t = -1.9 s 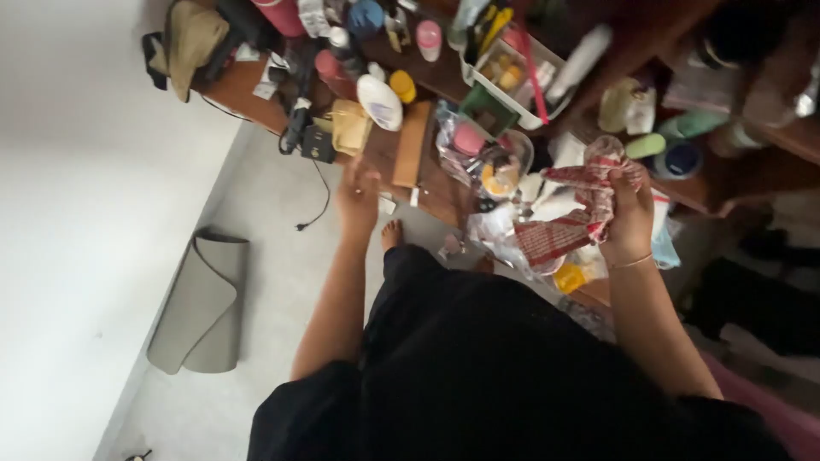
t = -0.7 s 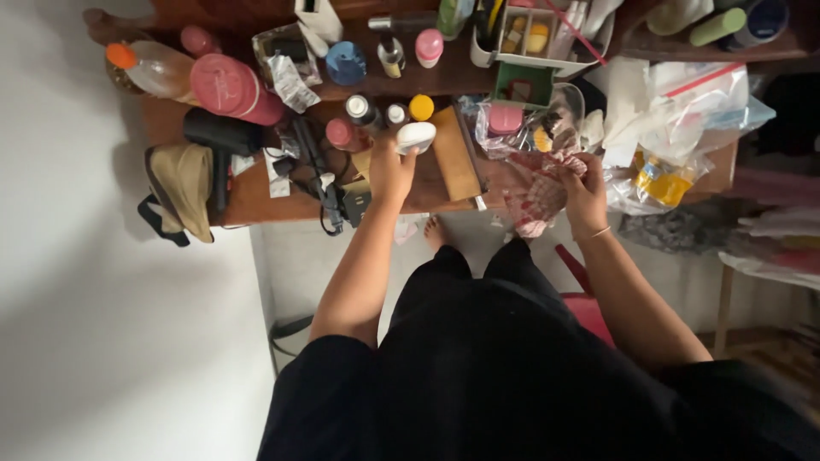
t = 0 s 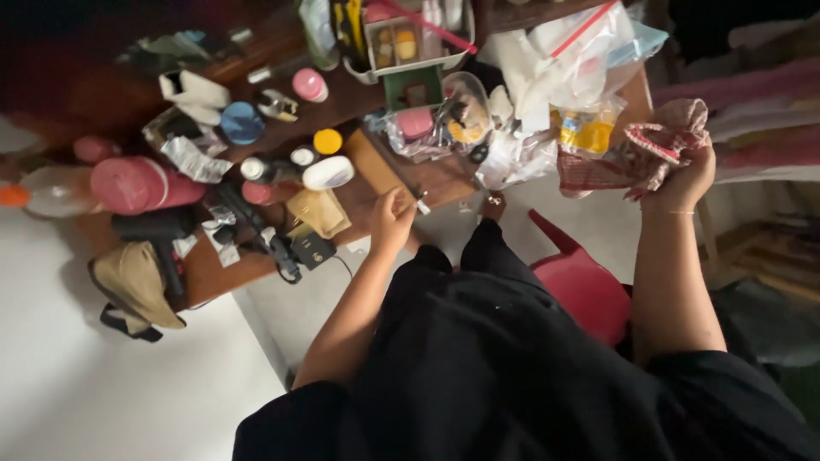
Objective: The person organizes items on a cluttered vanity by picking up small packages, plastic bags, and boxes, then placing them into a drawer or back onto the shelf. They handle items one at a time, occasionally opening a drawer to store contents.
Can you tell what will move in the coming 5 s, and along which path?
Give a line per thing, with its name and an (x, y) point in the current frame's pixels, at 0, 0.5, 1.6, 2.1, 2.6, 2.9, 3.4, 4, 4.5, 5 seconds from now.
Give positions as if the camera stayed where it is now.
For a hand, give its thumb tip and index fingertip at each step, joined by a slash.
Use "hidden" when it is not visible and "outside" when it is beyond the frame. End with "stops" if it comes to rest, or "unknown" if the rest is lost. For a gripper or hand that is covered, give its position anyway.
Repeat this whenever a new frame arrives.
red and white checked cloth: (647, 151) (676, 138) (590, 81) (613, 90) (613, 90) (613, 90) (613, 90) (613, 90) (613, 90) (619, 82)
white fabric pouch: (519, 70) (519, 70) (533, 68) (548, 75) (576, 109) (524, 156) (399, 202) (374, 170) (394, 184) (390, 188)
left hand: (414, 203)/(402, 187) (475, 167)/(462, 151) (556, 108)/(529, 76) (575, 96)/(558, 59) (562, 114)/(569, 75) (494, 155)/(491, 128) (464, 211)/(387, 206) (399, 193)/(368, 167) (410, 194)/(376, 182) (494, 155)/(441, 127)
right hand: (683, 141)/(682, 128) (767, 88)/(753, 82) (609, 98)/(603, 65) (605, 87)/(606, 78) (640, 70)/(636, 64) (579, 128)/(571, 118) (436, 197)/(432, 196) (399, 149)/(402, 154) (468, 135)/(464, 127) (604, 86)/(628, 56)

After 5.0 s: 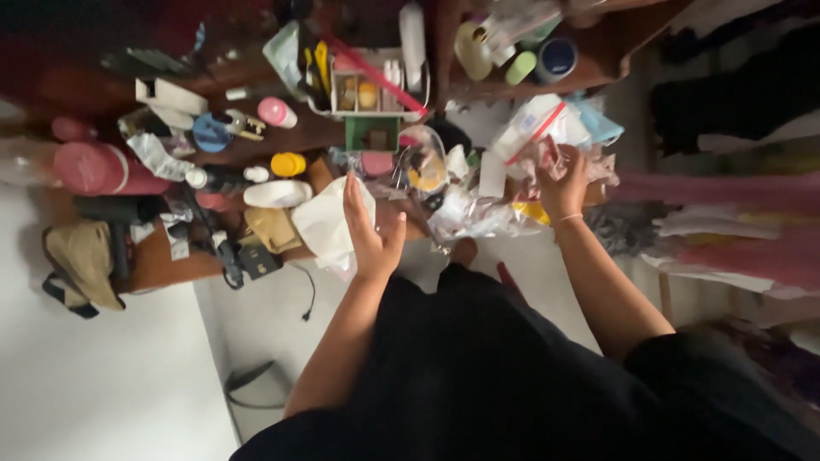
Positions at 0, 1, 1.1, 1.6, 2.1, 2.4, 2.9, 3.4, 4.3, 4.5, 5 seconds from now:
red and white checked cloth: (570, 164) (554, 171) stops
round black jar: hidden outside outside (524, 2) (459, 162) (505, 181) (576, 142) (507, 128) (597, 66) (588, 71) hidden
left hand: (404, 212)/(354, 179) (436, 180)/(408, 135) (419, 169)/(398, 125) (393, 146)/(381, 102) (439, 108)/(454, 130) (476, 150)/(501, 158) (392, 179)/(413, 163) (346, 186)/(361, 170) (394, 164)/(408, 150) (407, 164)/(418, 151) (417, 150)/(427, 136)
right hand: (539, 167)/(562, 146) (541, 17)/outside (516, 8)/outside (501, 41)/outside (430, 200)/(464, 122) (483, 212)/(502, 147) (580, 133)/(571, 121) (520, 128)/(520, 112) (598, 66)/(611, 57) (586, 78)/(595, 73) (558, 61)/(552, 49)

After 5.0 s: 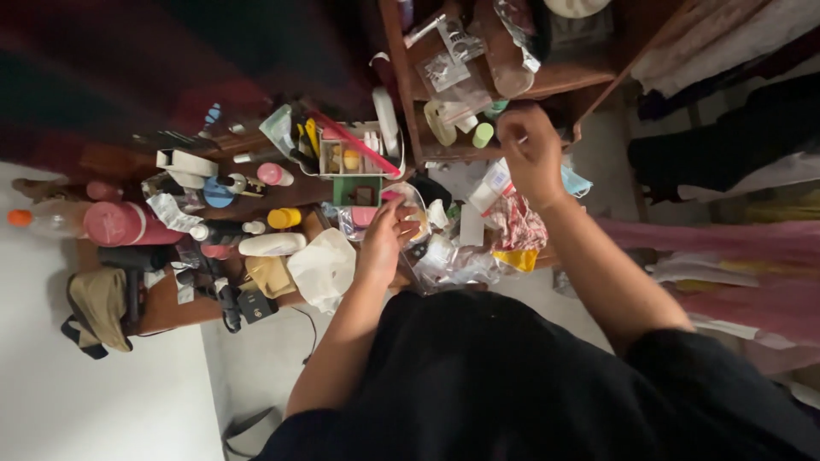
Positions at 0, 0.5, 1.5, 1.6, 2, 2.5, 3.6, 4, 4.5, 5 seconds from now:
small clear cosmetic tube: hidden hidden (412, 242) (416, 236) (469, 228) hidden hidden hidden hidden hidden
left hand: (392, 207)/(402, 195) (374, 217)/(384, 206) (416, 247)/(421, 249) (414, 250)/(418, 252) (396, 263)/(398, 259) (379, 275)/(382, 276) (381, 232)/(395, 240) (382, 256)/(358, 245) (380, 262)/(385, 260) (425, 273)/(431, 270)
right hand: (506, 132)/(498, 124) (443, 57)/(438, 44) (416, 235)/(409, 228) (419, 222)/(418, 218) (457, 195)/(457, 200) (394, 227)/(391, 203) (422, 193)/(427, 172) (400, 219)/(401, 215) (391, 230)/(388, 214) (463, 266)/(464, 249)

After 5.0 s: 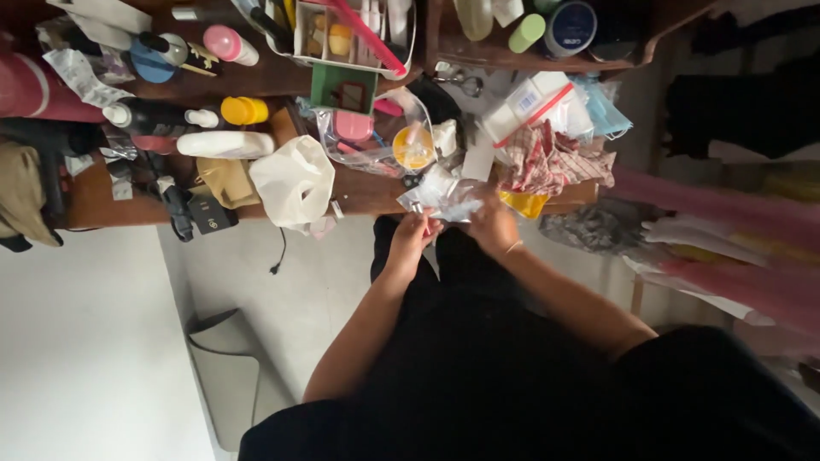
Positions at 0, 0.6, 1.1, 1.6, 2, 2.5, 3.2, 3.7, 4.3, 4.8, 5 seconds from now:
clear zippered cosmetics bag: (382, 134) (382, 134) (382, 134) (382, 134) (382, 134) (382, 134) (393, 152) (407, 161) (399, 165) (396, 154) (396, 154)
dark red lip tint tube: hidden hidden hidden (515, 164) (475, 204) (440, 230) hidden hidden hidden (474, 147) (474, 168)
metal eyelash curler: (461, 81) (461, 81) (461, 81) (461, 81) (461, 81) (461, 81) (461, 81) (461, 81) (446, 76) (471, 109) (476, 132)
left hand: (423, 212)/(430, 209) (441, 219)/(451, 213) (439, 219)/(446, 218) (451, 208)/(456, 204) (463, 219)/(468, 209) (448, 197)/(451, 190) (393, 188)/(404, 193) (402, 215)/(402, 205) (442, 159)/(439, 144) (364, 144)/(337, 108) (428, 159)/(401, 106)
right hand: (469, 209)/(473, 189) (487, 178)/(495, 163) (484, 192)/(499, 182) (524, 165)/(535, 154) (482, 189)/(472, 171) (432, 218)/(428, 190) (448, 175)/(441, 162) (474, 163)/(472, 154) (442, 90)/(443, 79) (467, 107)/(466, 102) (467, 129)/(461, 134)

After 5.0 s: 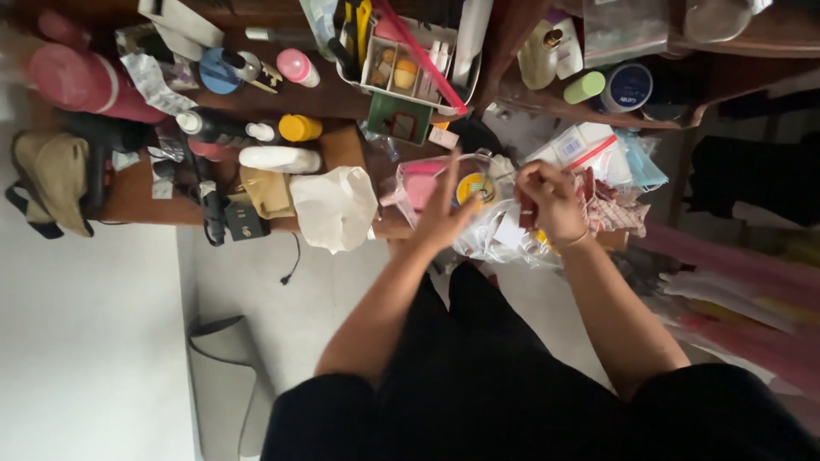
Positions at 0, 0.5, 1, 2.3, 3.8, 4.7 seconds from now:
clear zippered cosmetics bag: (445, 190) (445, 190) (446, 195) (448, 207) (467, 206) (467, 206)
dark red lip tint tube: (527, 213) (504, 242) (494, 209) hidden hidden hidden
metal eyelash curler: (525, 177) (483, 207) hidden hidden hidden hidden
clear eyeshadow palette: hidden hidden hidden (431, 225) (409, 244) (496, 258)
left hand: (483, 200)/(462, 146) (478, 233)/(480, 208) (416, 212)/(395, 179) (399, 219)/(402, 217) (356, 221)/(412, 214) (474, 216)/(512, 229)
right hand: (523, 175)/(517, 179) (475, 207)/(473, 209) (486, 186)/(493, 198) (456, 220)/(456, 203) (603, 149)/(600, 152) (639, 180)/(615, 195)

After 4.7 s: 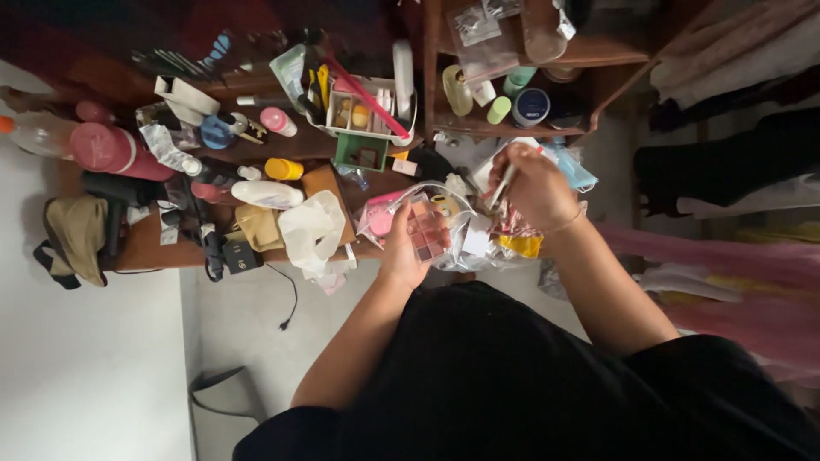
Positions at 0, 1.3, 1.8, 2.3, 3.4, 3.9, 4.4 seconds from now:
white fabric pouch: (311, 232) (311, 232) (311, 232) (311, 232) (268, 217) (255, 200) (289, 226)
clear zippered cosmetics bag: (416, 215) (416, 215) (416, 215) (416, 215) (416, 215) (416, 215) (399, 218)
clear eyeshadow palette: (427, 230) (489, 61) outside hidden hidden hidden hidden
flat beige oblong case: (543, 31) (597, 21) (635, 55) (456, 190) (371, 184) (359, 185) (359, 185)
slim white and silver tube: (501, 186) hidden hidden hidden hidden (415, 189) (426, 208)
left hand: (403, 198)/(436, 207) (465, 42)/(484, 37) outside (429, 185)/(434, 174) (255, 227)/(255, 224) (254, 212)/(251, 209) (268, 233)/(252, 222)
right hand: (510, 152)/(498, 165) (628, 65)/(627, 90) (656, 106)/(647, 121) (490, 197)/(495, 195) (383, 182)/(388, 178) (408, 171)/(403, 172) (410, 187)/(408, 193)

